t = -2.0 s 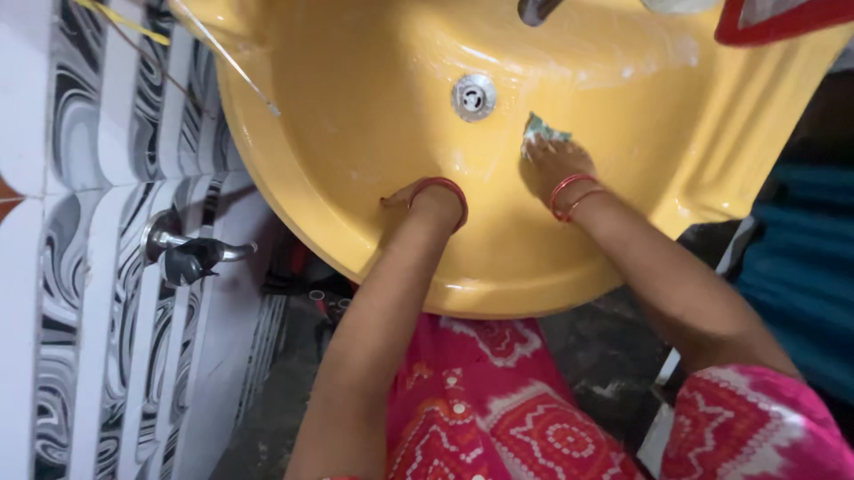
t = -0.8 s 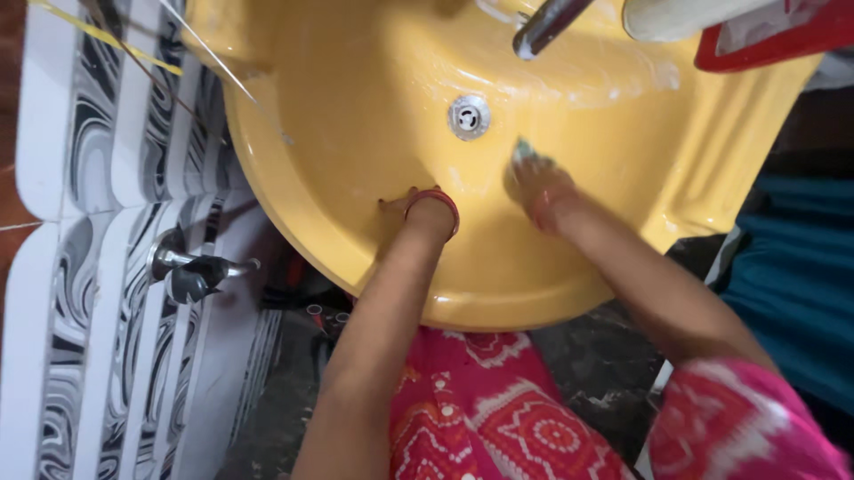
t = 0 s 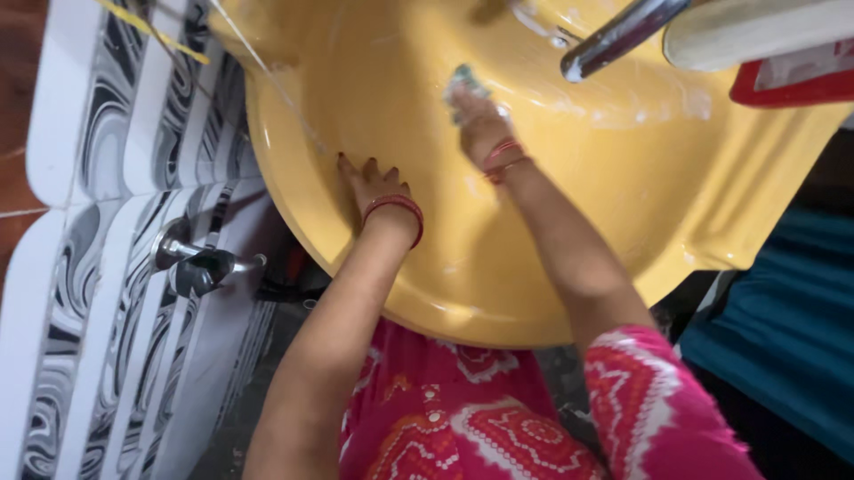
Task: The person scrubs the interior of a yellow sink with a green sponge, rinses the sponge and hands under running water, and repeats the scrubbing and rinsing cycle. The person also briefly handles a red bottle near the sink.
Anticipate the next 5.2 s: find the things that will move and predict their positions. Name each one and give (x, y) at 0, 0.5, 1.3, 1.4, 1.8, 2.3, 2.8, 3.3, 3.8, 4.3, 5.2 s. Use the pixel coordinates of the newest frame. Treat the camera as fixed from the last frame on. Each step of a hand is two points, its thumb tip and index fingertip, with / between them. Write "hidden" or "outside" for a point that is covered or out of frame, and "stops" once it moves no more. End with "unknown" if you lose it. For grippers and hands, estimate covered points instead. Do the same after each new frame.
green sponge: (464, 87) (423, 125) (583, 171) (583, 174) (617, 207) (578, 181) (430, 233) (429, 208) (430, 208) (424, 232) (434, 257)
left hand: (403, 221)/(402, 183) (410, 219)/(404, 155) (419, 223)/(419, 165) (421, 220)/(421, 171) (425, 210)/(418, 188) (423, 213)/(418, 181) (377, 179)/(363, 133) (367, 175)/(339, 129) (349, 165)/(316, 122) (317, 168)/(297, 123) (294, 185)/(294, 130)
right hand: (470, 135)/(451, 99) (453, 190)/(420, 144) (570, 218)/(551, 188) (550, 222)/(530, 192) (573, 244)/(554, 215) (517, 213)/(494, 185) (486, 233)/(450, 215) (467, 221)/(442, 193) (466, 210)/(418, 191) (454, 237)/(408, 214) (442, 266)/(427, 253)

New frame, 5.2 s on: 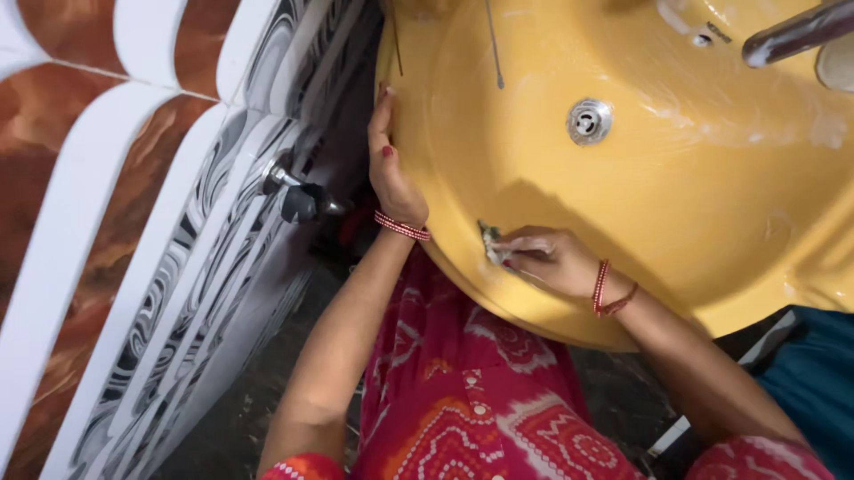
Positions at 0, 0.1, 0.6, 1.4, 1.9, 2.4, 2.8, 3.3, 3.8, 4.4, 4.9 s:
green sponge: (492, 243) (466, 210) (474, 218) (458, 120) outside (504, 13) outside outside (477, 5) (497, 56) outside
left hand: (385, 145)/(390, 92) (380, 146)/(383, 92) (381, 139)/(373, 80) (432, 96)/(414, 48) (431, 82)/(376, 34) (434, 76)/(374, 36) (420, 61)/(382, 20) (412, 65)/(383, 18) (412, 62)/(386, 18) (420, 73)/(393, 31) (426, 74)/(393, 29)
right hand: (500, 253)/(484, 238) (473, 219)/(465, 208) (469, 225)/(469, 215) (456, 161)/(450, 132) (488, 27)/outside (490, 76)/(496, 19) (475, 35)/outside (462, 38)/outside (468, 37)/outside (475, 120)/(479, 76) (508, 36)/outside

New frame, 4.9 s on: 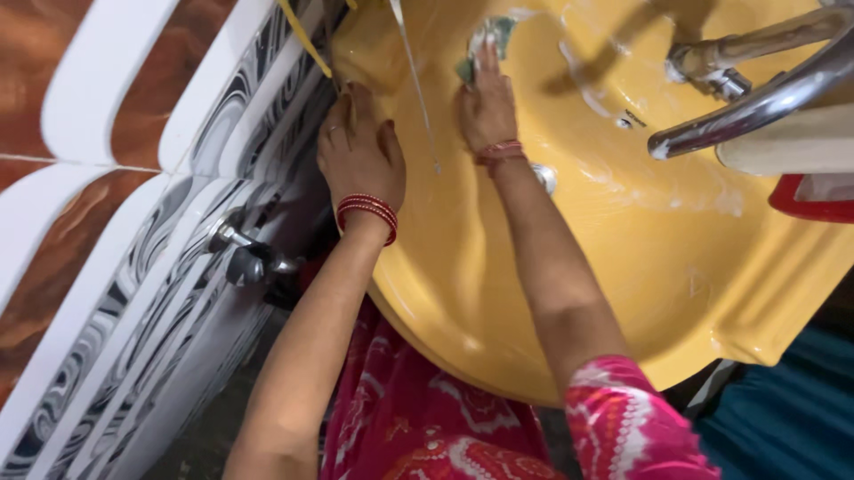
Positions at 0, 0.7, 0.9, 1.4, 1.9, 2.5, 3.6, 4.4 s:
green sponge: (486, 43) (466, 59) (417, 127) (505, 111) (506, 44) (594, 67) (555, 164) (522, 203)
left hand: (388, 126)/(356, 84) (388, 128)/(354, 76) (387, 126)/(355, 75) (391, 131)/(358, 78) (400, 139)/(369, 78) (394, 127)/(367, 72) (408, 138)/(356, 74) (400, 142)/(344, 82)
right hand: (467, 90)/(483, 45) (447, 117)/(457, 62) (438, 144)/(438, 93) (495, 152)/(499, 115) (502, 99)/(503, 56) (558, 131)/(580, 90) (527, 200)/(544, 164) (497, 254)/(514, 205)

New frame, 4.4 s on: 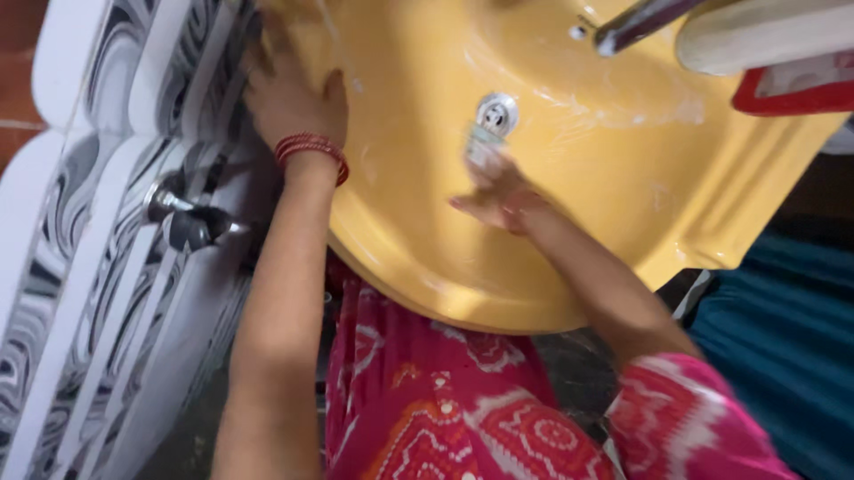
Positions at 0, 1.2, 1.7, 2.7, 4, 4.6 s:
green sponge: (484, 144) (540, 220) (614, 233) (603, 191) (668, 88) (442, 228)
left hand: (339, 78)/(264, 10) (367, 112)/(302, 51) (385, 124)/(325, 69) (492, 216)/(476, 150) (508, 258)/(464, 226) (413, 194)/(398, 160)
right hand: (463, 199)/(477, 148) (591, 215)/(597, 184) (620, 237)/(635, 196) (609, 219)/(604, 208) (636, 152)/(644, 126) (446, 243)/(444, 228)

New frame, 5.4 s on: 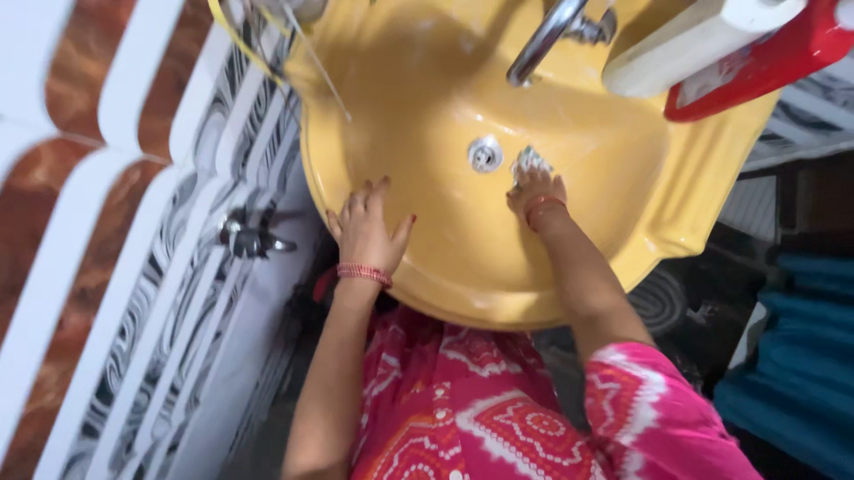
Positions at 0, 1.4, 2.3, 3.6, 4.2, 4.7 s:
left hand: (409, 220)/(382, 178) (422, 234)/(378, 207) (506, 53)/(515, 41) (489, 68)/(506, 60) (488, 111)/(485, 95) (452, 131)/(467, 122)
right hand: (501, 193)/(514, 167) (474, 73)/(475, 90) (503, 75)/(491, 65) (500, 83)/(493, 69) (483, 77)/(477, 97) outside

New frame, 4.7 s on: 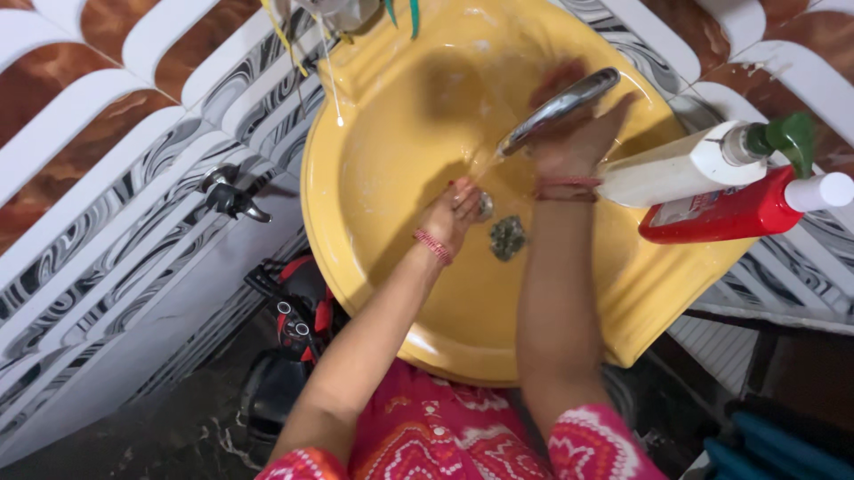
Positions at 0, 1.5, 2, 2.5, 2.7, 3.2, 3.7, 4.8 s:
left hand: (451, 186)/(468, 182) (469, 149)/(490, 151) (517, 167)/(529, 152) (584, 109)/(581, 101) (506, 147)/(520, 153) (472, 154)/(494, 158) (471, 154)/(494, 155) (547, 145)/(564, 142)
right hand: (618, 91)/(578, 84) (533, 179)/(514, 164) (559, 165)/(547, 150) (657, 81)/(642, 59) (549, 155)/(531, 141) (536, 183)/(513, 169) (531, 183)/(515, 171) (607, 174)/(586, 140)

